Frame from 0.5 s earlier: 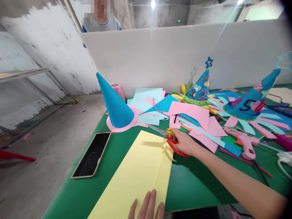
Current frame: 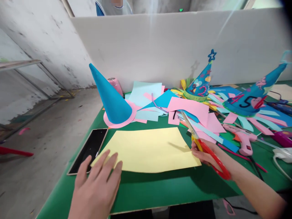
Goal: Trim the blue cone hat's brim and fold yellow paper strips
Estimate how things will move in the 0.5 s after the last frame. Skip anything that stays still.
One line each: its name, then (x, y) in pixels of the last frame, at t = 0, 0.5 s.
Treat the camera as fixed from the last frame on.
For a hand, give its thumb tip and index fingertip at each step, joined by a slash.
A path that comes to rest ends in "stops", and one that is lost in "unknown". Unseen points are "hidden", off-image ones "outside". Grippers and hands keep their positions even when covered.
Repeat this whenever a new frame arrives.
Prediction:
red and yellow scissors: (200, 145) (211, 162)
left hand: (117, 175)/(124, 164) (173, 173)/(173, 171)
right hand: (192, 150)/(194, 150) (195, 162)/(193, 162)

